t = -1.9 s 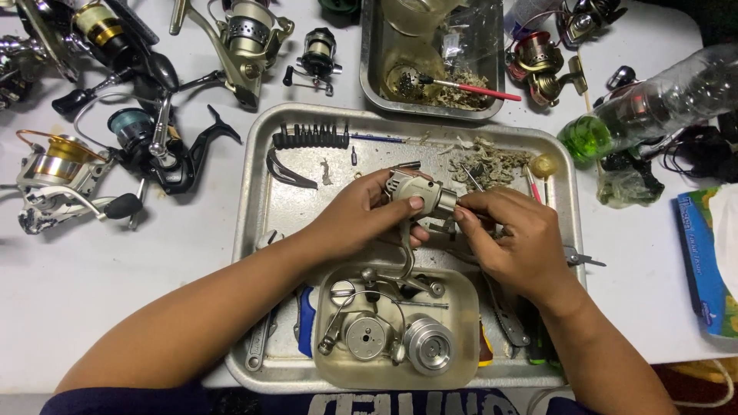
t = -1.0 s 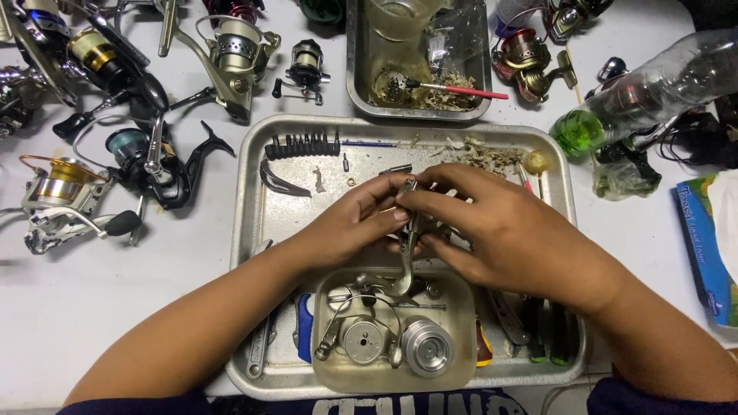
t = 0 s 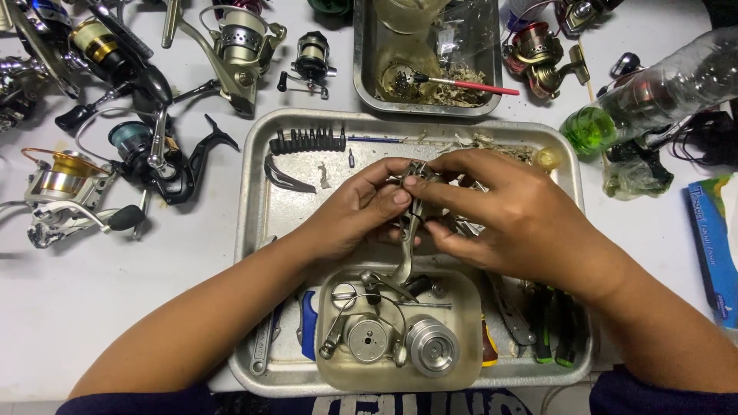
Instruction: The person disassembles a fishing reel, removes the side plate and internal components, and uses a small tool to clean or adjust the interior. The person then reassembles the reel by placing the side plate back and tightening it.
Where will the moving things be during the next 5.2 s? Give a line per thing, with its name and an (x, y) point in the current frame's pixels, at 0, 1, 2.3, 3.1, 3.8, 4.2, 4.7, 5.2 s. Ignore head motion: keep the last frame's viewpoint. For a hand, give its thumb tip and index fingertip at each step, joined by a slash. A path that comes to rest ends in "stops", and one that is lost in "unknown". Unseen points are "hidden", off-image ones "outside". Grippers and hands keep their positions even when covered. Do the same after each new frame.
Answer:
silver spinning reel body: (411, 207) (413, 188) (415, 190) (431, 214) (429, 217) (418, 206) (423, 208) (426, 214)
silver reel side plate: (421, 194) (454, 190) (470, 201) stops
left hand: (406, 200)/(416, 171) (398, 184)/(410, 158) (405, 195)/(415, 163) (422, 234)/(439, 192) (431, 235)/(435, 193) (420, 214)/(418, 182) (421, 226)/(433, 179) (424, 244)/(433, 191)
right hand: (431, 228)/(417, 185) (455, 210)/(442, 162) (497, 216)/(489, 189) (463, 234)/(464, 238) (461, 238)/(463, 238) (458, 228)/(456, 224) (460, 226)/(459, 222) (452, 223)/(449, 216)

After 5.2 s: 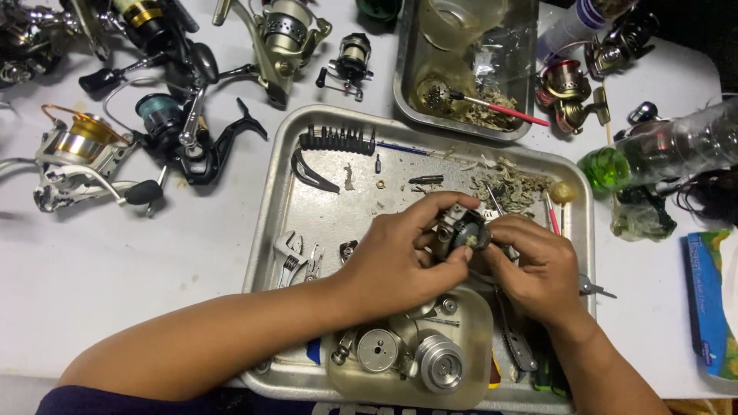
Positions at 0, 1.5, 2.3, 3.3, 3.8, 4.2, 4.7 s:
silver spinning reel body: (461, 232) (483, 244) (485, 248) (489, 261) (483, 239) (479, 245) (482, 252)
left hand: (464, 263)/(479, 211) (479, 288)/(485, 219) (483, 291)/(491, 222) (486, 300)/(502, 234) (480, 273)/(499, 205) (483, 270)/(491, 219) (490, 273)/(496, 230)
right hand: (482, 244)/(478, 236) (518, 242)/(511, 236) (518, 251)/(510, 244) (525, 260)/(509, 260) (528, 251)/(522, 248) (534, 263)/(535, 256) (532, 269)/(529, 263)

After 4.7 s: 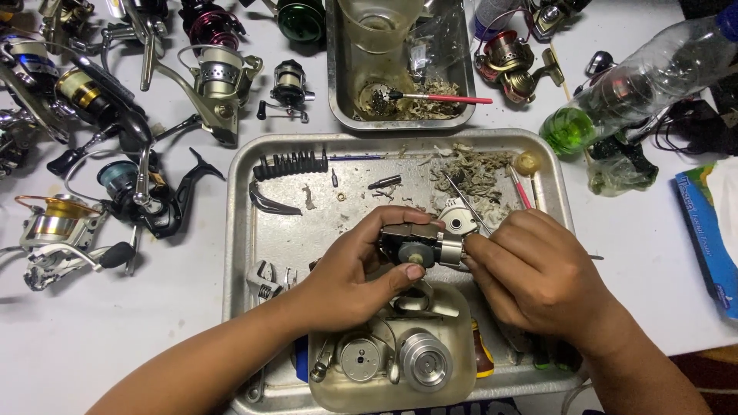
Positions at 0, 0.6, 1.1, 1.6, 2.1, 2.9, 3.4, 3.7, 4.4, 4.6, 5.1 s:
left hand: (420, 268)/(427, 222) (422, 271)/(431, 223) (422, 272)/(432, 224) (418, 270)/(429, 224) (418, 276)/(431, 227) (415, 266)/(425, 217) (415, 263)/(423, 215) (419, 266)/(425, 217) (420, 279)/(424, 214) (418, 276)/(424, 212) (416, 252)/(421, 204)
right hand: (469, 253)/(467, 247) (467, 258)/(464, 257) (465, 254)/(476, 279) (469, 258)/(468, 245) (466, 255)/(471, 273) (457, 258)/(459, 241) (457, 251)/(462, 241) (463, 245)/(461, 249) (448, 250)/(451, 238) (448, 248)/(454, 242) (451, 244)/(457, 237)

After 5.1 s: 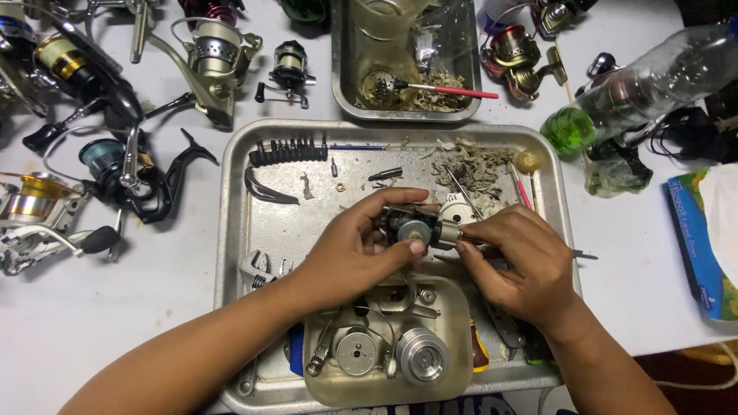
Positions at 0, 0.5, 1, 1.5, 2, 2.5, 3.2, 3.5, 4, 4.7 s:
silver spinning reel body: (416, 229) (414, 230) (415, 232) (417, 234) (415, 233) (417, 234) (417, 237) (417, 241) stops
left hand: (423, 247)/(429, 198) (422, 245)/(429, 202) (423, 248)/(429, 205) (423, 252)/(430, 210) (420, 253)/(429, 212) (416, 254)/(428, 211) (418, 261)/(429, 211) (415, 265)/(427, 213) stops
right hand: (458, 240)/(464, 233) (456, 242)/(462, 232) (456, 245)/(463, 236) (460, 241)/(461, 241) (457, 246)/(458, 236) (458, 246)/(463, 234) (458, 247)/(458, 235) (458, 243)/(459, 250) (462, 246)/(459, 232) (460, 246)/(461, 251)

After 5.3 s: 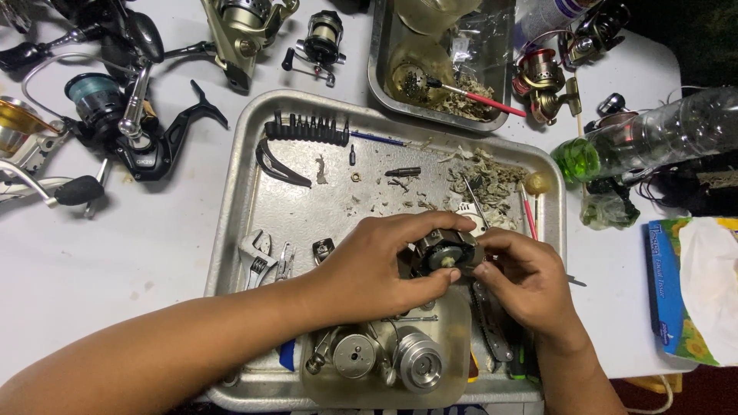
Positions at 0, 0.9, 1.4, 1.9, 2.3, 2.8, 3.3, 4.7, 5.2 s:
right hand: (477, 267)/(478, 244) (483, 258)/(479, 258) (483, 258)/(478, 260) (483, 265)/(480, 246) (484, 265)/(481, 249) (483, 265)/(480, 247) (480, 266)/(482, 255) (482, 260)/(477, 261) (481, 265)/(476, 246)

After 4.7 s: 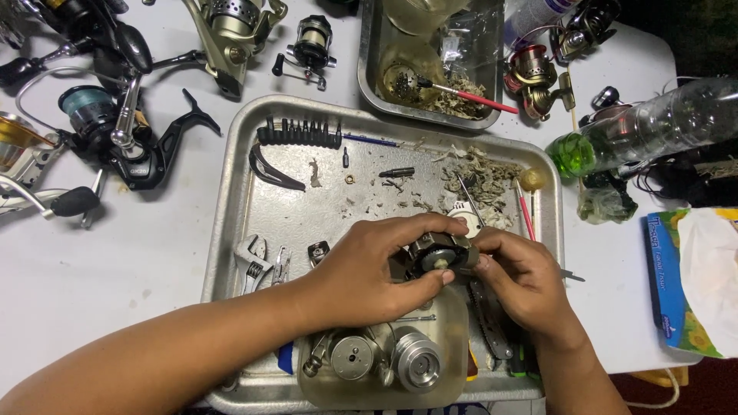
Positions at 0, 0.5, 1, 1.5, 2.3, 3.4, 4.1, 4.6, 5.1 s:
silver spinning reel body: (439, 255) (438, 252) (439, 251) (438, 251) (437, 245) (437, 237) stops
left hand: (447, 280)/(466, 232) (446, 275)/(463, 228) (445, 277)/(465, 228) (447, 275)/(464, 228) (451, 267)/(464, 221) (431, 236)/(453, 209) stops
right hand: (476, 258)/(471, 259) (475, 263)/(470, 244) (472, 266)/(472, 243) (474, 261)/(473, 249) (470, 262)/(474, 246) (475, 256)/(478, 243) (478, 255)/(475, 247) (473, 254)/(478, 247) (481, 251)/(475, 256)

